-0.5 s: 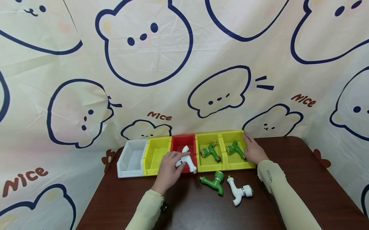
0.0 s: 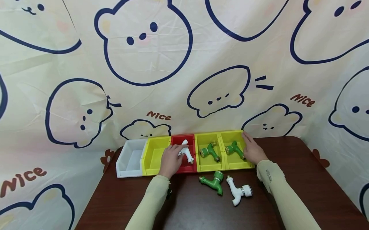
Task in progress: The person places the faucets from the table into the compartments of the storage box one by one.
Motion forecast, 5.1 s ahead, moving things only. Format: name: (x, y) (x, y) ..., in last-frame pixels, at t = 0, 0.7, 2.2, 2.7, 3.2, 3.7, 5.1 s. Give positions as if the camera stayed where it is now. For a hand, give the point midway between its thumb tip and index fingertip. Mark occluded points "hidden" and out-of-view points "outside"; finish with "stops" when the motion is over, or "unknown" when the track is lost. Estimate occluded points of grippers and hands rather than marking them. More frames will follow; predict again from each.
left hand: (183, 151) (182, 151) (181, 152) (181, 152) (181, 151) (182, 152) (216, 189)

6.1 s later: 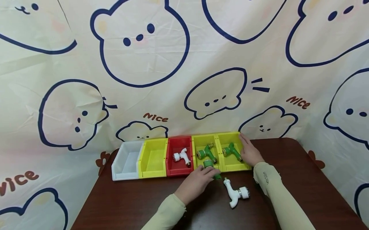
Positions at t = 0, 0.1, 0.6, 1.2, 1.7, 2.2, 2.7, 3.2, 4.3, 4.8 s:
green plastic faucet: (212, 170) (210, 165) (202, 158) (192, 152) (191, 154) (185, 152) (181, 154) (177, 153) (158, 150) (157, 153)
left hand: (213, 176) (211, 174) (203, 170) (196, 163) (193, 159) (185, 153) (180, 152) (175, 150) (154, 148) (153, 150)

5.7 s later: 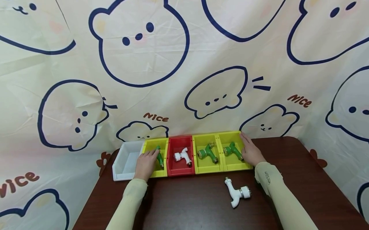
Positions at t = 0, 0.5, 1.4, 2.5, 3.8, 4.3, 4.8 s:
left hand: (155, 154) (155, 154) (156, 154) (157, 154) (158, 154) (157, 155) (166, 144)

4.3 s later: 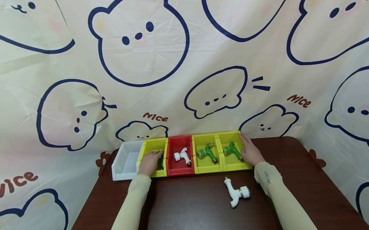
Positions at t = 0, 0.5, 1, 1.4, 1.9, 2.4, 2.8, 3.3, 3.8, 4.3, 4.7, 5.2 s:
white plastic faucet: (236, 193) (236, 193) (236, 193) (236, 193) (239, 194) (238, 194) (236, 185) (226, 175) (221, 169) (213, 165) (207, 160) (202, 153)
left hand: (157, 155) (166, 144) (223, 180) (239, 204) (237, 207) (237, 206) (238, 196) (230, 182) (224, 175) (215, 166) (211, 166) (206, 158)

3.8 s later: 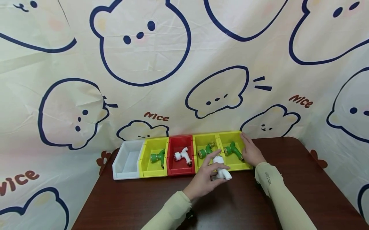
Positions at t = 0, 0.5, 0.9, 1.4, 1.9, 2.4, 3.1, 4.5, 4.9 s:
white plastic faucet: (222, 169) (214, 165) (208, 160) (203, 153) (183, 147) (150, 143) (129, 149) (134, 153) (135, 154)
left hand: (224, 175) (216, 166) (212, 166) (207, 158) (186, 149) (150, 141) (127, 146) (133, 153) (134, 154)

